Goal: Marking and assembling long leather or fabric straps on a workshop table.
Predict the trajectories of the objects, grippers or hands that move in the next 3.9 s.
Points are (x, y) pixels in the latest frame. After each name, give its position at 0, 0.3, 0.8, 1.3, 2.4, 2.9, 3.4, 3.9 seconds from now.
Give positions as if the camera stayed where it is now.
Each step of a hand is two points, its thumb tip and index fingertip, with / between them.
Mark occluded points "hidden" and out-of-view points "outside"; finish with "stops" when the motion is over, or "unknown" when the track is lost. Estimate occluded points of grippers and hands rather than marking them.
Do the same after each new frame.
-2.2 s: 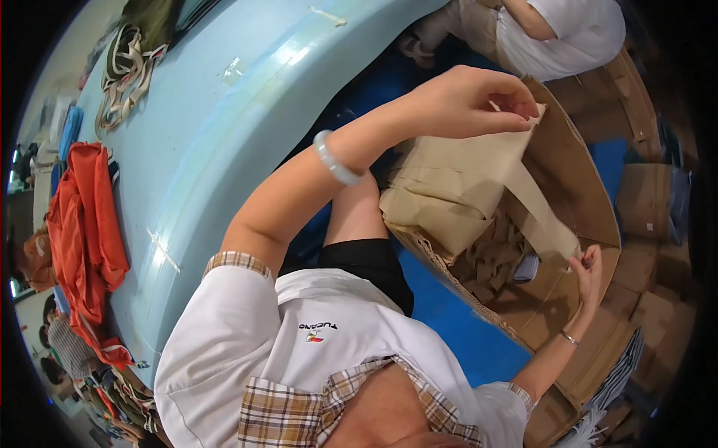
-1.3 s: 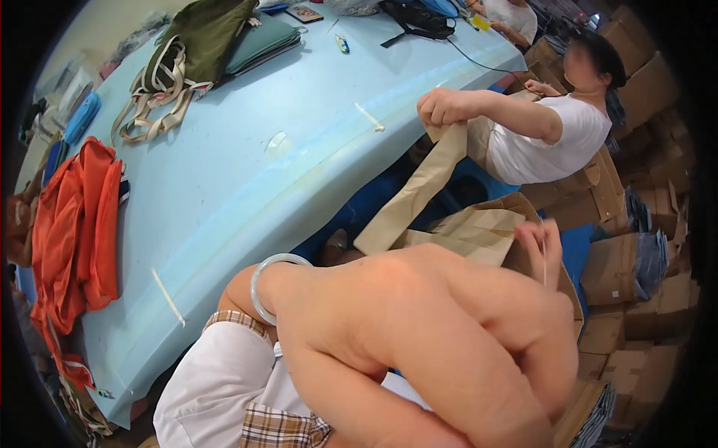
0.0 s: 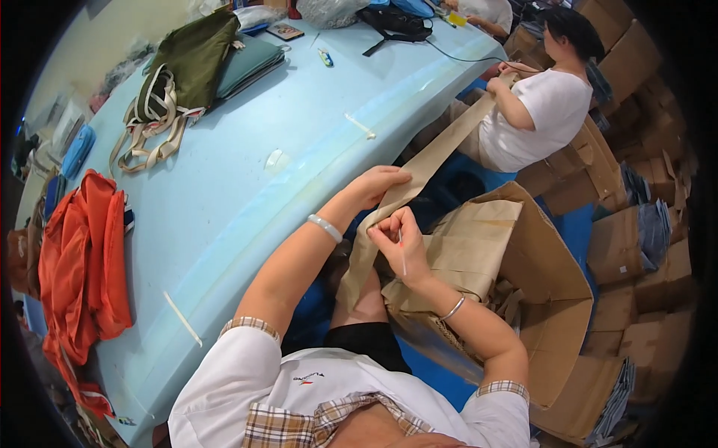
beige fabric strap: (424, 166) (423, 153) (339, 195) (232, 252) (174, 310) (173, 312) (173, 315) (234, 240)
thin marking pen: (402, 249) (431, 231) (369, 169) (329, 153) (211, 245) (212, 251) (218, 277) (233, 309)
left hand: (410, 171)/(411, 179) (386, 181)/(384, 191) (314, 224)/(297, 238) (185, 312)/(184, 302) (134, 371)/(130, 368) (156, 347)/(147, 340) (164, 351)/(153, 340) (159, 367)/(149, 352)
right hand: (371, 230)/(393, 228) (405, 207)/(420, 210) (336, 177)/(344, 161) (294, 168)/(307, 150) (197, 257)/(195, 249) (198, 260)/(197, 252) (209, 280)/(203, 275) (214, 303)/(201, 292)

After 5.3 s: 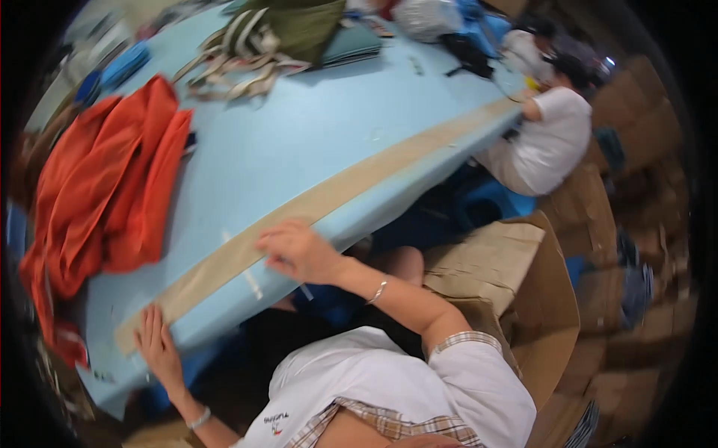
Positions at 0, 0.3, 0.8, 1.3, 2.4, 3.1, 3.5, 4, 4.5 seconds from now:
beige fabric strap: (320, 199) (332, 195) (265, 237) (265, 237) (263, 242) (261, 245) (262, 246) (260, 245) (257, 242)
thin marking pen: (294, 278) (298, 273) (313, 262) (303, 218) (272, 205) (269, 205) (271, 208) (276, 219) (282, 227)
left hand: (162, 325)/(156, 306) (162, 319)/(156, 299) (243, 274)/(238, 253) (253, 265)/(247, 244) (258, 266)/(252, 241) (256, 263)/(248, 246) stops
right hand: (273, 260)/(265, 245) (275, 259)/(268, 243) (287, 249)/(295, 244) (278, 218)/(271, 217) (253, 219)/(260, 217) (253, 221)/(259, 217) (256, 225)/(262, 221) (262, 237)/(268, 232) (268, 246)/(273, 240)

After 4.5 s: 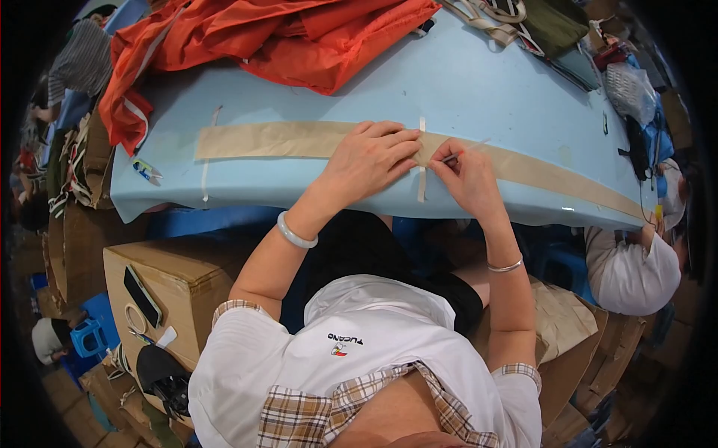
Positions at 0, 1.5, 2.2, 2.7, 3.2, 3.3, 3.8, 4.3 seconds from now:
beige fabric strap: (429, 150) (469, 156) (521, 175) (541, 173) stops
thin marking pen: (458, 155) (526, 169) (603, 186) (603, 186) (600, 185) (600, 184) (602, 186) (603, 196)
left hand: (412, 163)/(414, 147) (407, 162)/(415, 145) (376, 151)/(388, 140) (582, 191)/(589, 189) (579, 192)/(586, 190) unknown
right hand: (433, 161)/(439, 160) (505, 164)/(507, 167) (598, 178)/(597, 181) (598, 179)/(597, 181) (595, 179)/(593, 182) (594, 179)/(593, 182) (593, 182)/(592, 184) (594, 194)/(594, 196)

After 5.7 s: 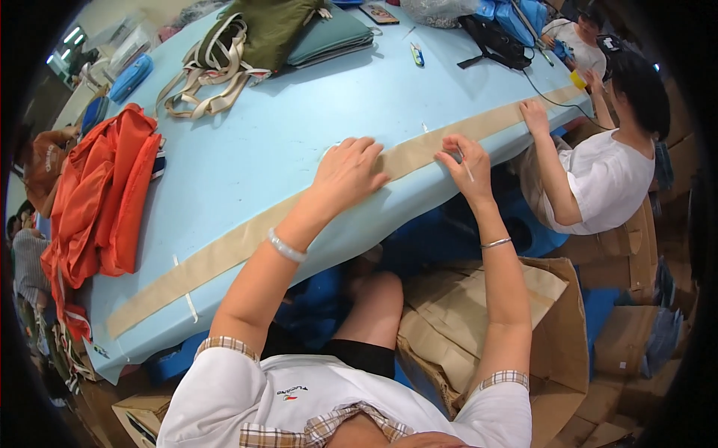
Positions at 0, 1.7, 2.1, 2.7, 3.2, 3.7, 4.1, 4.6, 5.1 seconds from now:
beige fabric strap: (402, 160) (575, 434) (520, 375) hidden hidden hidden hidden hidden hidden
thin marking pen: (466, 167) hidden hidden (549, 352) (552, 360) (552, 367) (552, 373) (524, 379) (517, 376)
left hand: (383, 171)/(383, 149) (535, 327)/(536, 325) (535, 325)/(536, 322) (517, 383)/(524, 377) (441, 363)/(447, 357) (423, 353)/(432, 345) (472, 239)/(480, 232) (452, 258)/(457, 251) (438, 267)/(443, 260)

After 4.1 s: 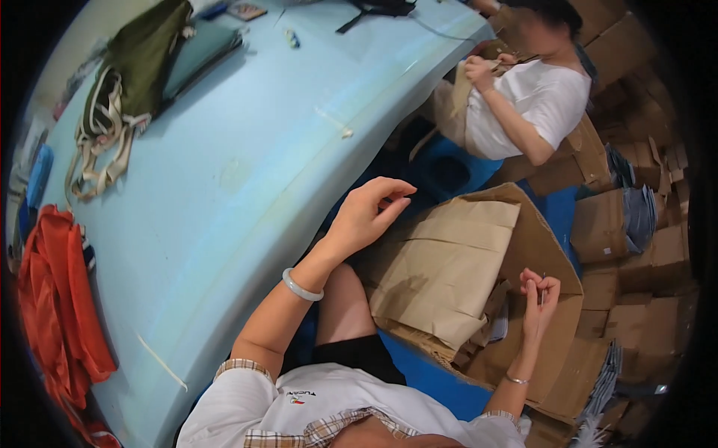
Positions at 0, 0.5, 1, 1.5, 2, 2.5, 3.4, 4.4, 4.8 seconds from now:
beige fabric strap: (461, 90) (461, 90) (461, 90) (461, 90) (461, 90) (461, 90) (432, 111) (349, 191) (207, 234)
thin marking pen: (541, 293) (515, 310) (507, 311) (504, 309) (507, 302) (508, 299) (521, 310) (381, 207) (285, 217)
left hand: (405, 199)/(411, 189) (393, 223)/(395, 214) (382, 239)/(385, 229) (375, 248)/(378, 241) (367, 254)/(371, 247) (364, 256)/(368, 248) (408, 132)/(413, 141) (306, 259)/(304, 243) (149, 348)/(151, 334)
right hand: (532, 280)/(539, 283) (510, 287)/(516, 291) (501, 288)/(509, 287) (498, 283)/(507, 284) (502, 277)/(510, 280) (505, 273)/(510, 278) (521, 280)/(526, 284) (322, 225)/(334, 203) (230, 232)/(235, 208)

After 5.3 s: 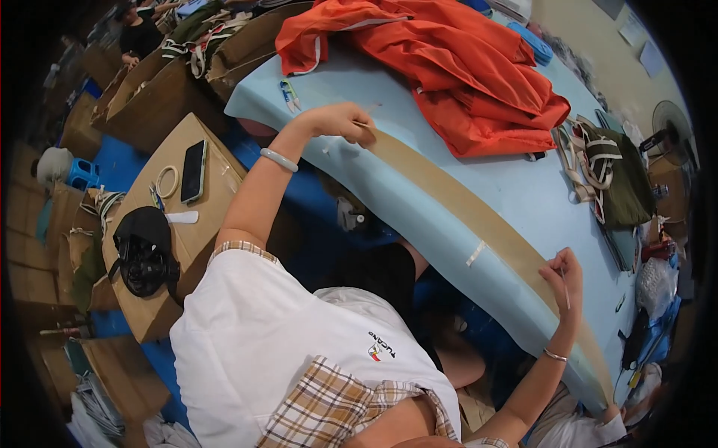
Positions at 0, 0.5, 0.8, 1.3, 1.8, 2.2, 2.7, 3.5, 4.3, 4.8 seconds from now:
beige fabric strap: (494, 227) (475, 214) (483, 217) (496, 229) (503, 232) (479, 221) (505, 232) (538, 269) (499, 241) (494, 237)
thin marking pen: (565, 288) (538, 265) (543, 264) (531, 267) (476, 283) (491, 292) (488, 290) (465, 284) (515, 246) (518, 242)
left hand: (369, 145)/(366, 146) (351, 125)/(349, 119) (427, 181)/(435, 167) (406, 182)/(420, 162) (393, 176)/(412, 160) (404, 185)/(417, 163) (424, 186)/(444, 169) (453, 232)/(472, 223) (465, 250)/(484, 235) (466, 252)/(482, 236)
right hand: (543, 269)/(557, 266) (517, 248)/(529, 245) (522, 250)/(534, 247) (522, 250)/(530, 239) (483, 253)/(496, 238) (494, 263)/(504, 247) (492, 263)/(503, 247) (475, 251)/(489, 237) (506, 236)/(506, 237) (502, 231)/(504, 233)

